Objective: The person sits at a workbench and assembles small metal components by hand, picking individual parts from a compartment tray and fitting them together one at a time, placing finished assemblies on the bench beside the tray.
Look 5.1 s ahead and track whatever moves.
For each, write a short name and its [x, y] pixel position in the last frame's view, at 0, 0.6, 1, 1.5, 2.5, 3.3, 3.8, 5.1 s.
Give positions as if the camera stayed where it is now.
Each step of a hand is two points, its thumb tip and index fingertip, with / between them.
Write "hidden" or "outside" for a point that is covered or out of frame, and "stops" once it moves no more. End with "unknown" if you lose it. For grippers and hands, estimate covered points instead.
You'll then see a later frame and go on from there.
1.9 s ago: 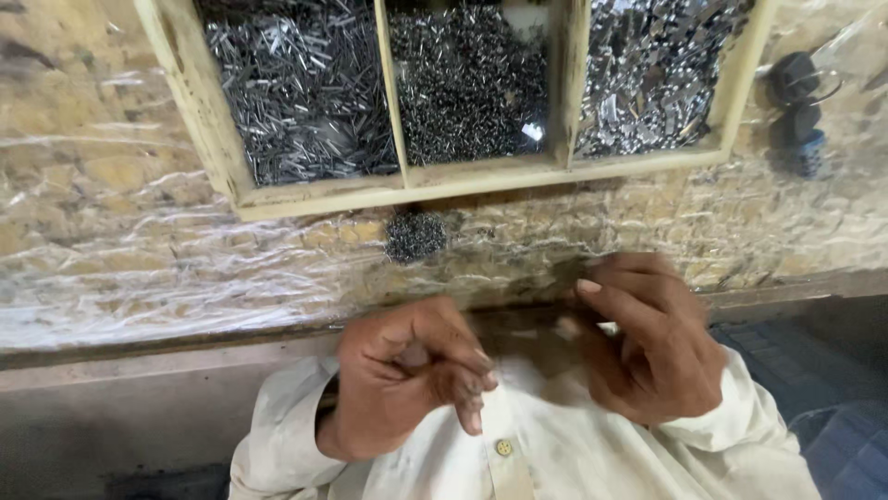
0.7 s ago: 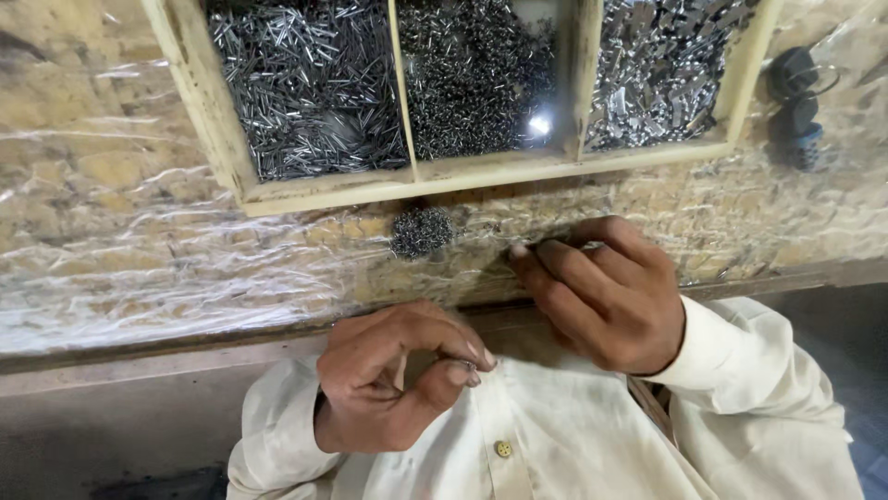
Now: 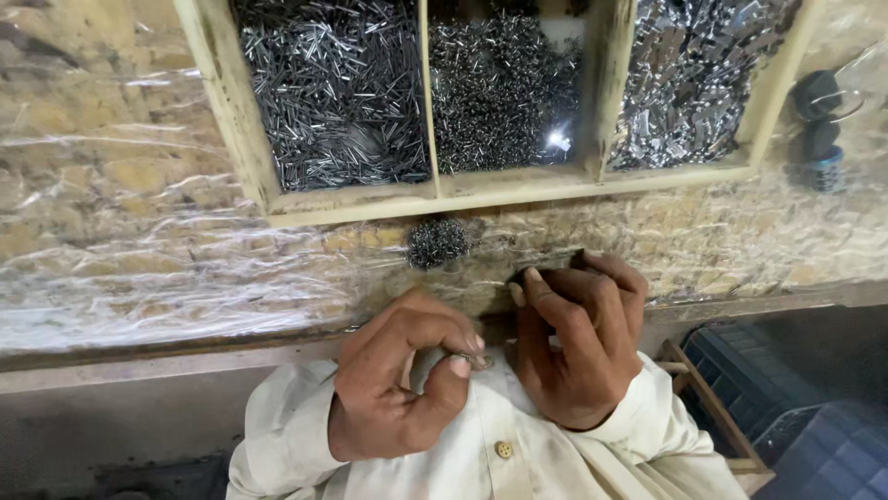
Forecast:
small stack of metal lock wafers: [475, 361] [485, 358] [490, 354] [535, 346] [499, 322] [525, 323] [520, 303] [536, 334]
left hand: [463, 352]/[465, 340] [474, 353]/[477, 346] [480, 347]/[479, 335] [522, 350]/[512, 337] [492, 329]/[484, 318] [514, 334]/[511, 319] [513, 313]/[510, 300] [527, 338]/[527, 323]
right hand: [538, 297]/[542, 287] [580, 315]/[590, 308] [550, 288]/[544, 259] [567, 353]/[570, 344] [480, 180]/[442, 140] [486, 164]/[458, 140] [454, 131]/[433, 111] [563, 322]/[577, 320]

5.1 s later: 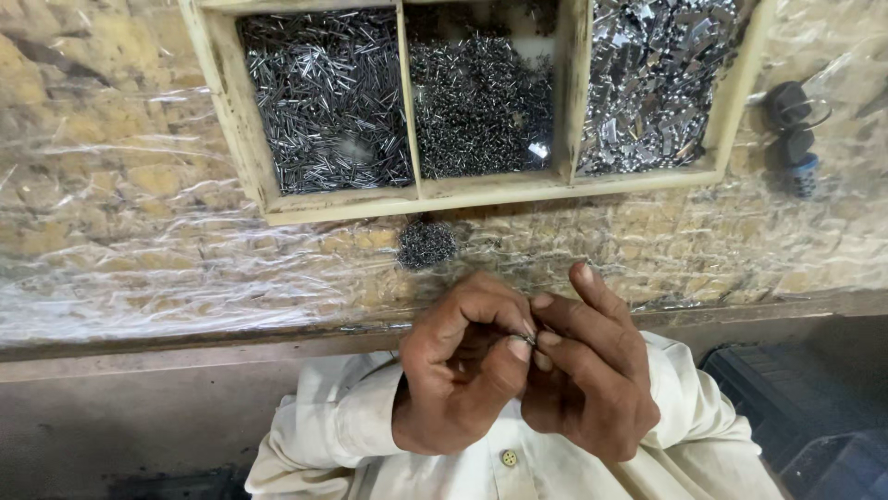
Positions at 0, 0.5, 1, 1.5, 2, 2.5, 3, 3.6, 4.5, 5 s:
small stack of metal lock wafers: [529, 340] [513, 332] [514, 339] [494, 369] [492, 372] [510, 360] [521, 357] hidden hidden hidden
grey slotted lock cylinder: hidden hidden hidden [535, 342] [556, 338] [539, 363] [537, 365] [502, 390] hidden hidden
left hand: [518, 343]/[519, 330] [499, 331]/[502, 324] [500, 337]/[504, 331] [489, 361]/[493, 354] [483, 372]/[493, 377] [494, 373]/[487, 366] [509, 376]/[492, 370] [507, 380]/[510, 362] [523, 345]/[526, 337] [521, 347]/[525, 339]
right hand: [556, 330]/[569, 328] [559, 321]/[570, 285] unknown

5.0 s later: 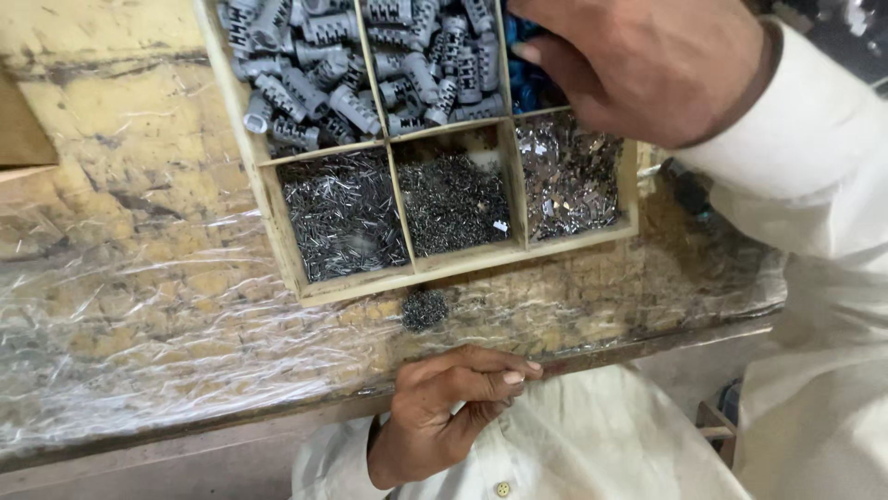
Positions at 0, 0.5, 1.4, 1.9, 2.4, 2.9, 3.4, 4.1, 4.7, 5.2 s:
black-headed keys with blue-capped lock cylinder: [690, 192] [690, 192] [690, 192] [690, 192] [690, 192] [690, 192] [690, 192] [690, 192] [690, 192] [661, 214]
grey slotted lock cylinder: hidden hidden hidden hidden hidden hidden [499, 349] [500, 405] [500, 451] [495, 385]
blue round lock cap: hidden hidden hidden hidden hidden hidden [547, 358] [498, 419] [515, 456] [512, 385]
left hand: [517, 394]/[517, 385] [521, 390]/[523, 381] [518, 386]/[517, 383] [520, 384]/[522, 380] [529, 363]/[533, 348] [525, 304]/[524, 291] [501, 364]/[500, 354] [494, 412]/[472, 368] [526, 450]/[521, 422] [512, 395]/[508, 369]

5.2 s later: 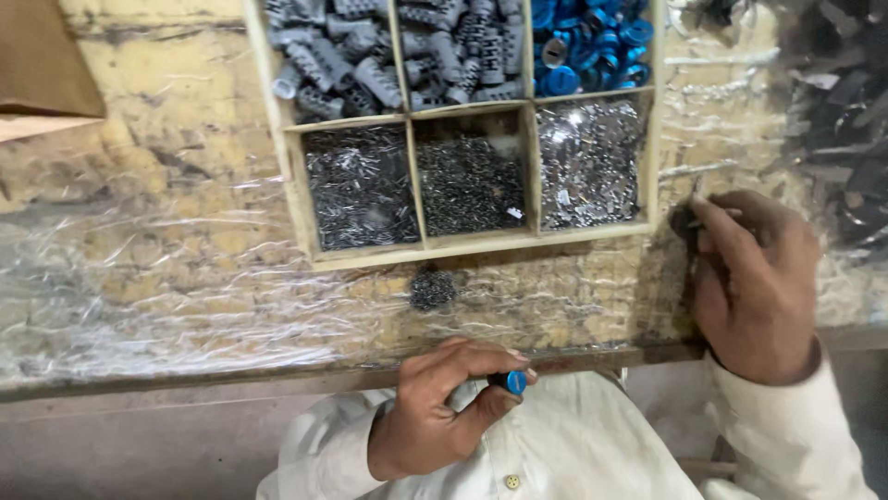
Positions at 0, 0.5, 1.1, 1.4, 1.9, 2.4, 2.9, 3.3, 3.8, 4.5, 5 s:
black-headed keys with blue-capped lock cylinder: [688, 225] [776, 237] [553, 387] [582, 349] hidden hidden hidden hidden hidden hidden hidden
small stack of metal lock wafers: hidden hidden hidden hidden hidden hidden hidden hidden hidden [512, 450] [488, 410]
left hand: [516, 391]/[515, 365] [518, 381]/[517, 355] [505, 380]/[500, 353] [514, 365]/[516, 337] [526, 409]/[493, 344] [502, 404]/[493, 374] [510, 409]/[499, 379] [525, 411]/[514, 381] [515, 478]/[522, 452] [489, 439]/[496, 432] [489, 410]/[489, 399]
right hand: [704, 256]/[709, 206] [801, 258]/[793, 238] [590, 369]/[585, 361] [595, 347]/[593, 333] [710, 138]/[732, 114] [622, 345]/[618, 329] [613, 240]/[580, 193] [669, 235]/[666, 221] [573, 465]/[562, 447] [575, 346]/[565, 319] [572, 372]/[562, 359]

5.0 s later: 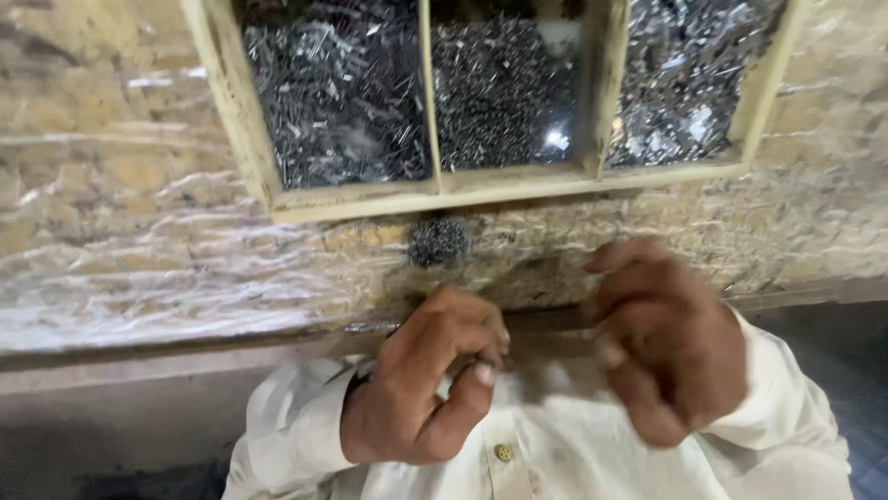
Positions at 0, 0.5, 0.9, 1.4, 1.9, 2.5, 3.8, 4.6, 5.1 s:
small stack of metal lock wafers: [490, 365] [536, 355] [533, 365] [506, 354] [519, 357] [533, 361] [526, 342] [518, 322] [549, 407]
left hand: [490, 364]/[491, 353] [526, 362]/[518, 351] [512, 360]/[503, 348] [499, 347]/[494, 339] [522, 374]/[509, 365] [517, 360]/[513, 354] [513, 342]/[519, 335] [501, 329]/[506, 320] [519, 389]/[527, 382]
right hand: [588, 323]/[580, 311] [571, 342]/[565, 340] [567, 348]/[561, 344] [561, 316]/[556, 293] [583, 328]/[591, 325] [554, 363]/[562, 356] outside [556, 14]/[544, 1] [538, 343]/[554, 288]

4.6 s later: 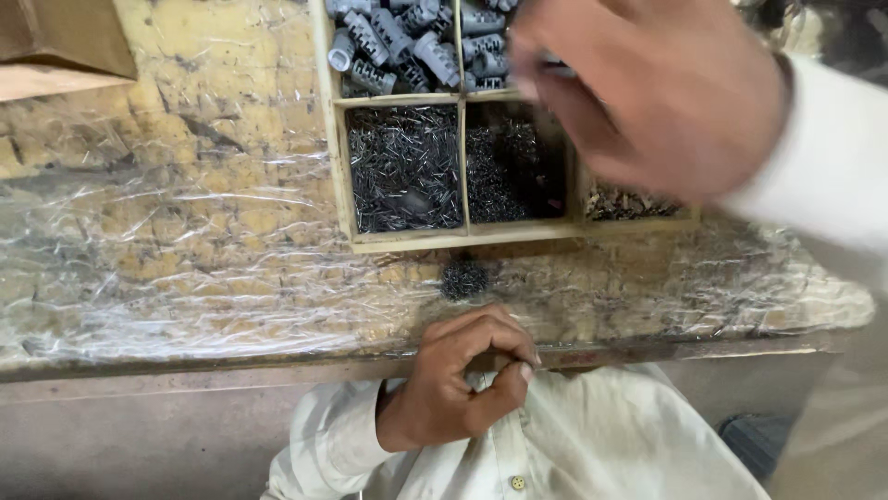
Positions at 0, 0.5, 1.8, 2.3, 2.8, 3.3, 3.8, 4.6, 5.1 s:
small stack of metal lock wafers: [531, 365] [560, 440] [545, 392] [546, 403] hidden hidden hidden hidden hidden
grey slotted lock cylinder: hidden hidden [558, 403] [567, 420] [554, 404] [540, 386] [523, 365] [541, 452] [511, 401]
blue round lock cap: hidden hidden hidden hidden hidden hidden [581, 375] [563, 465] [525, 407]
left hand: [517, 371]/[521, 363] [533, 423]/[540, 416] [533, 398]/[520, 391] [538, 417]/[525, 415] [553, 425]/[542, 406] [542, 390]/[543, 382] [523, 380]/[527, 366] [563, 469]/[565, 429] [531, 421]/[531, 392]
right hand: [549, 130]/[539, 124] [550, 388]/[561, 333] [595, 395]/[582, 379] [600, 418]/[571, 382] [552, 414]/[561, 367] [689, 65]/[645, 54] [611, 381]/[590, 341] [594, 445]/[603, 437] [722, 174]/[765, 111]

